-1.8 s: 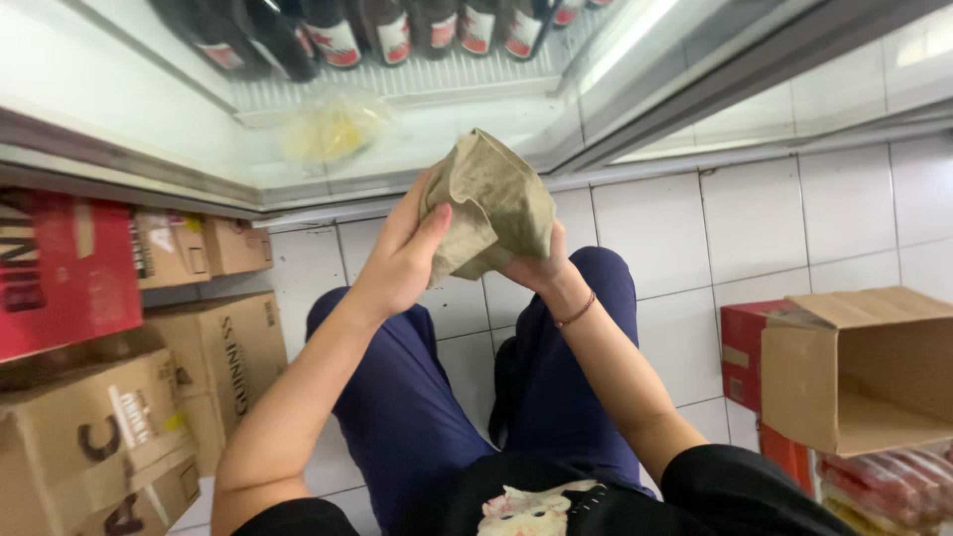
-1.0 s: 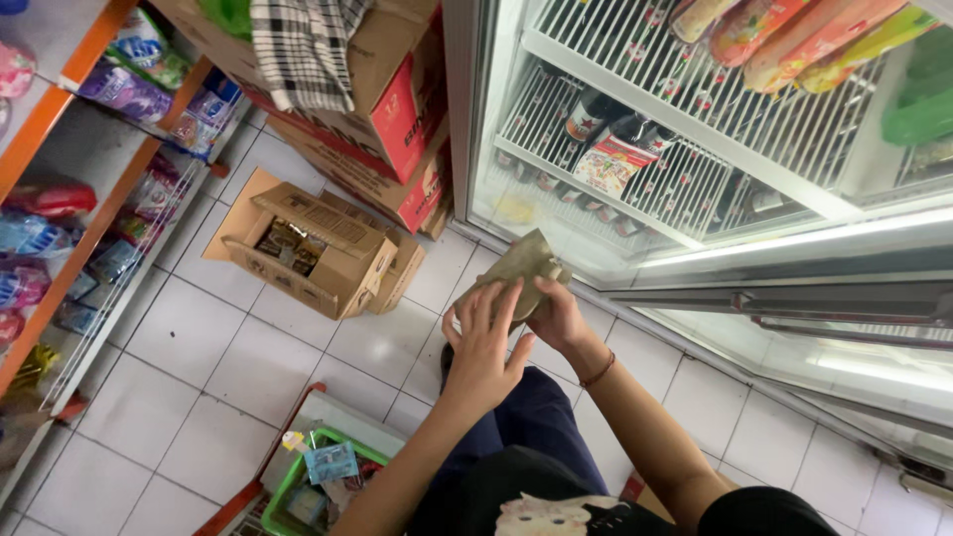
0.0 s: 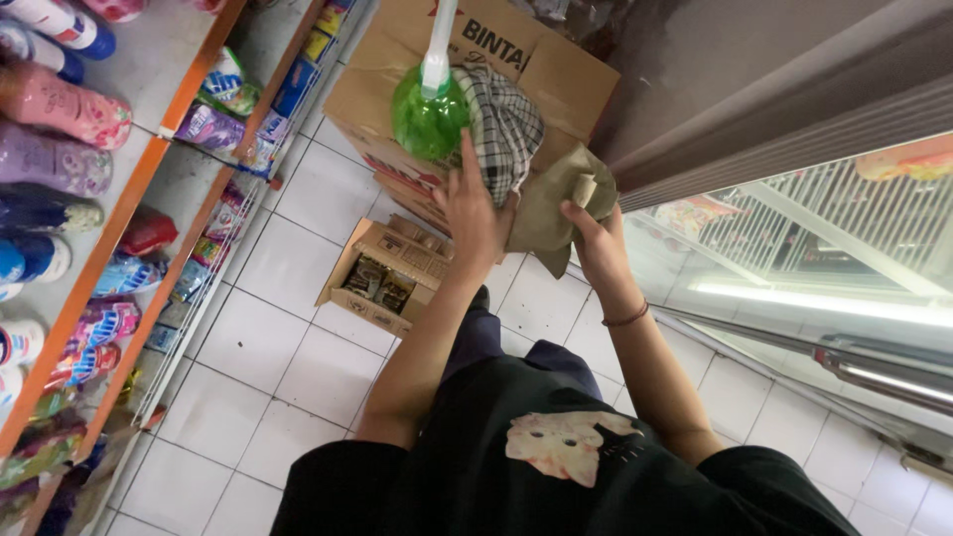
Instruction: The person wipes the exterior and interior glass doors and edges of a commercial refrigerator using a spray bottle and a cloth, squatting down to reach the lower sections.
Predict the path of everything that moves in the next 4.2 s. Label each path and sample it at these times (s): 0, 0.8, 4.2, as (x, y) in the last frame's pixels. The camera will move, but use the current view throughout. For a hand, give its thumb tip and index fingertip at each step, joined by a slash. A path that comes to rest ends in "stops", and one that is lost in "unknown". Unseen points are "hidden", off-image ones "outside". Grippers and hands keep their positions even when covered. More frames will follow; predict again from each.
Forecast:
black and white checkered cloth: (500, 128) (514, 171) hidden
left hand: (516, 198)/(472, 135) (466, 232)/(473, 177) unknown
right hand: (569, 206)/(572, 181) (567, 163)/(577, 127) unknown

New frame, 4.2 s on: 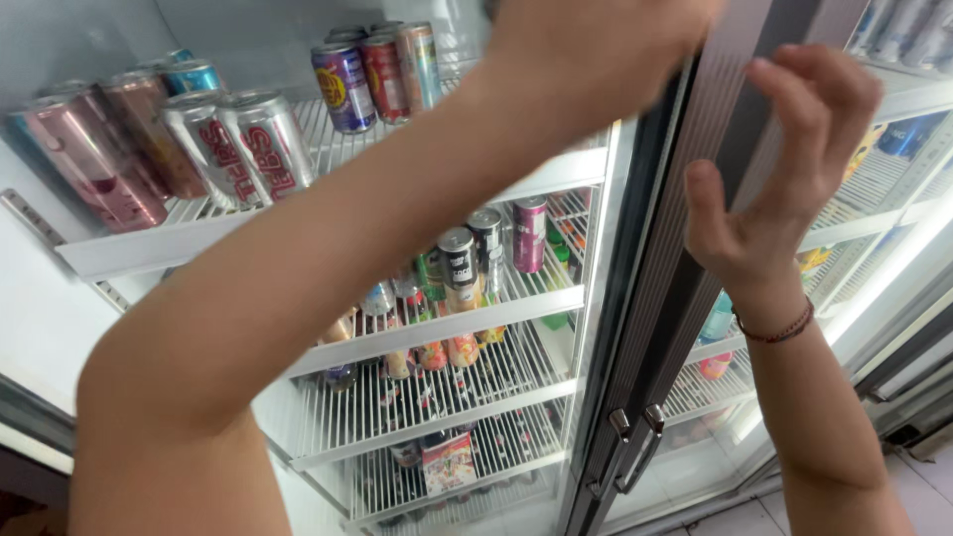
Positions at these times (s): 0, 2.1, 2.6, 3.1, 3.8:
black and white checkered cloth: hidden (164, 385) hidden hidden (481, 252)
left hand: (698, 55)/(708, 41) (204, 436)/(202, 415) (214, 350)/(217, 339) (320, 327)/(342, 305) (549, 289)/(582, 264)
right hand: (697, 160)/(758, 75) (275, 431)/(299, 392) (365, 431)/(377, 402) (476, 409)/(482, 390) (615, 384)/(614, 365)

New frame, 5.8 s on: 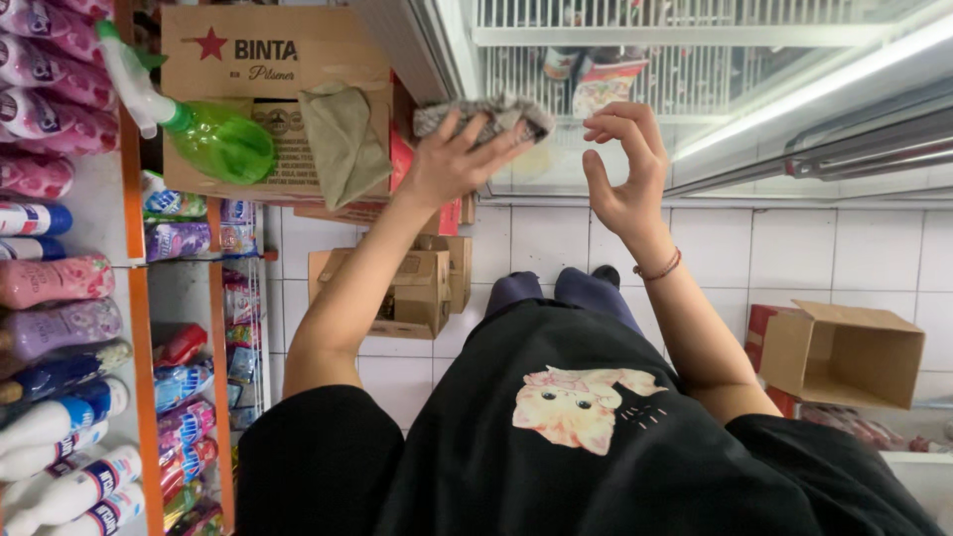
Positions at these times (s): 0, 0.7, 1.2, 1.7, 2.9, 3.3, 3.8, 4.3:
black and white checkered cloth: (484, 121) (468, 124) (601, 143) (877, 89) (779, 200) (752, 178) (602, 233) (701, 195)
left hand: (501, 142)/(533, 133) (492, 145)/(517, 134) (603, 167)/(631, 159) outside (748, 220)/(773, 222) (778, 208)/(815, 214) (601, 247)/(614, 241) (704, 213)/(724, 212)
right hand: (592, 154)/(590, 127) (599, 180)/(600, 159) (675, 217)/(683, 196) (779, 253)/(789, 235) (711, 249)/(717, 240) (696, 267)/(702, 260) (669, 281)/(674, 273) (667, 262)/(671, 255)

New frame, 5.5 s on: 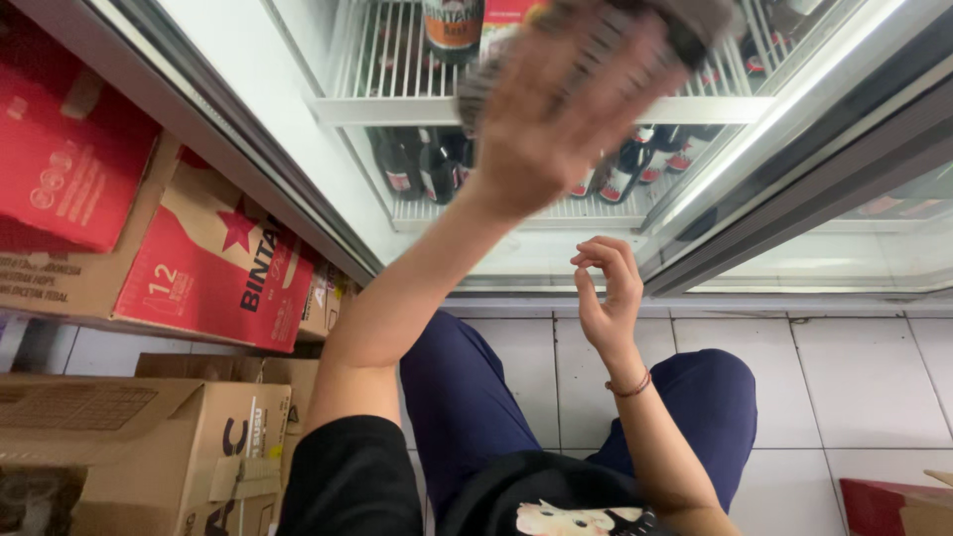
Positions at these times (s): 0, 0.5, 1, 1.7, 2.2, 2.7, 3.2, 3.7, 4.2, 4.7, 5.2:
black and white checkered cloth: (603, 52) (318, 162) (343, 254) (395, 273) (485, 294) (522, 301) (614, 251) (607, 243) (570, 297) (564, 334) (509, 352)
left hand: (577, 102)/(627, 87) (382, 180)/(365, 157) (358, 254)/(323, 247) (427, 275)/(397, 275) (511, 305)/(518, 293) (531, 316)/(552, 307) (609, 279)/(632, 269) (614, 278)/(638, 271) (571, 322)/(587, 313) (558, 343)/(558, 305) (479, 384)/(472, 345)
right hand: (582, 268)/(579, 250) (550, 296)/(543, 281) (537, 337)/(532, 326) (531, 360)/(523, 348) (559, 354)/(554, 341) (591, 345)/(588, 332) (626, 337)/(626, 324) (638, 342)/(640, 330) (629, 346)/(630, 335) (579, 352)/(589, 313) (495, 396)/(497, 331)

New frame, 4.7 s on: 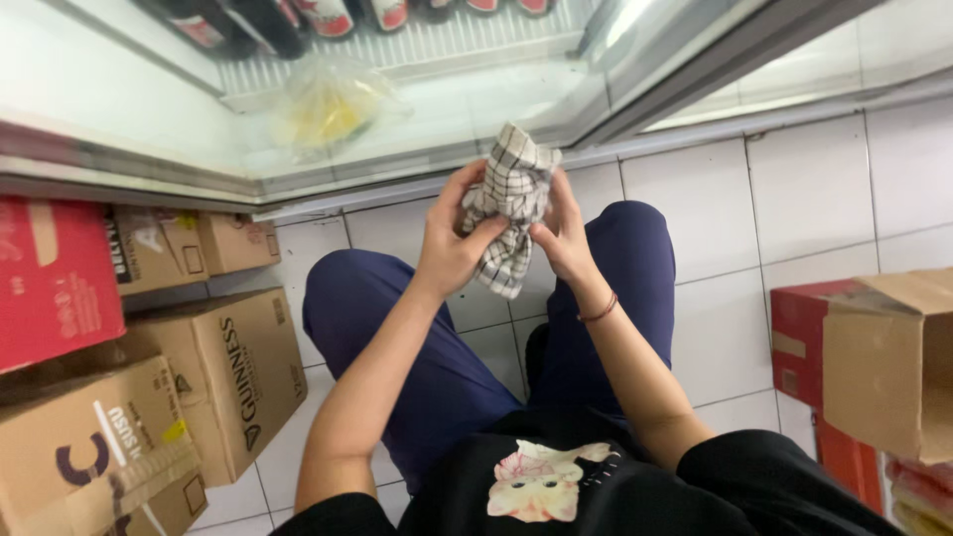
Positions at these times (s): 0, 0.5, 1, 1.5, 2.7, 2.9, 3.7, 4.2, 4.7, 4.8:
black and white checkered cloth: (509, 205) (432, 271) hidden hidden hidden hidden hidden hidden hidden hidden
left hand: (503, 221)/(498, 169) (393, 330)/(367, 279) unknown
right hand: (531, 226)/(540, 169) (422, 333)/(412, 229) unknown

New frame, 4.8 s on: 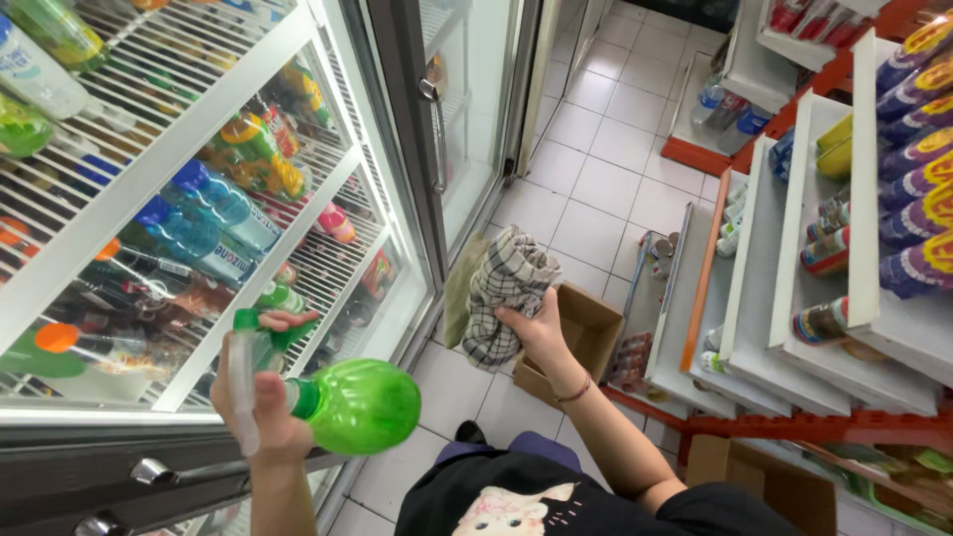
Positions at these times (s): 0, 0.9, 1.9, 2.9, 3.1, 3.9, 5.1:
olive green cloth: (463, 283) (585, 36) (570, 65) (531, 99) (487, 132) (299, 317) (263, 496)
black and white checkered cloth: (508, 293) (657, 103) (637, 88) (594, 114) (549, 141) (338, 297) (267, 473)
green spray bottle: (350, 405) outside (512, 164) (452, 295) (421, 335) (319, 458) outside
right hand: (495, 310)/(497, 285) (638, 132)/(652, 74) (639, 115)/(629, 48) (586, 142)/(602, 83) (546, 172)/(554, 120) (352, 324)/(343, 276) (285, 488)/(250, 449)

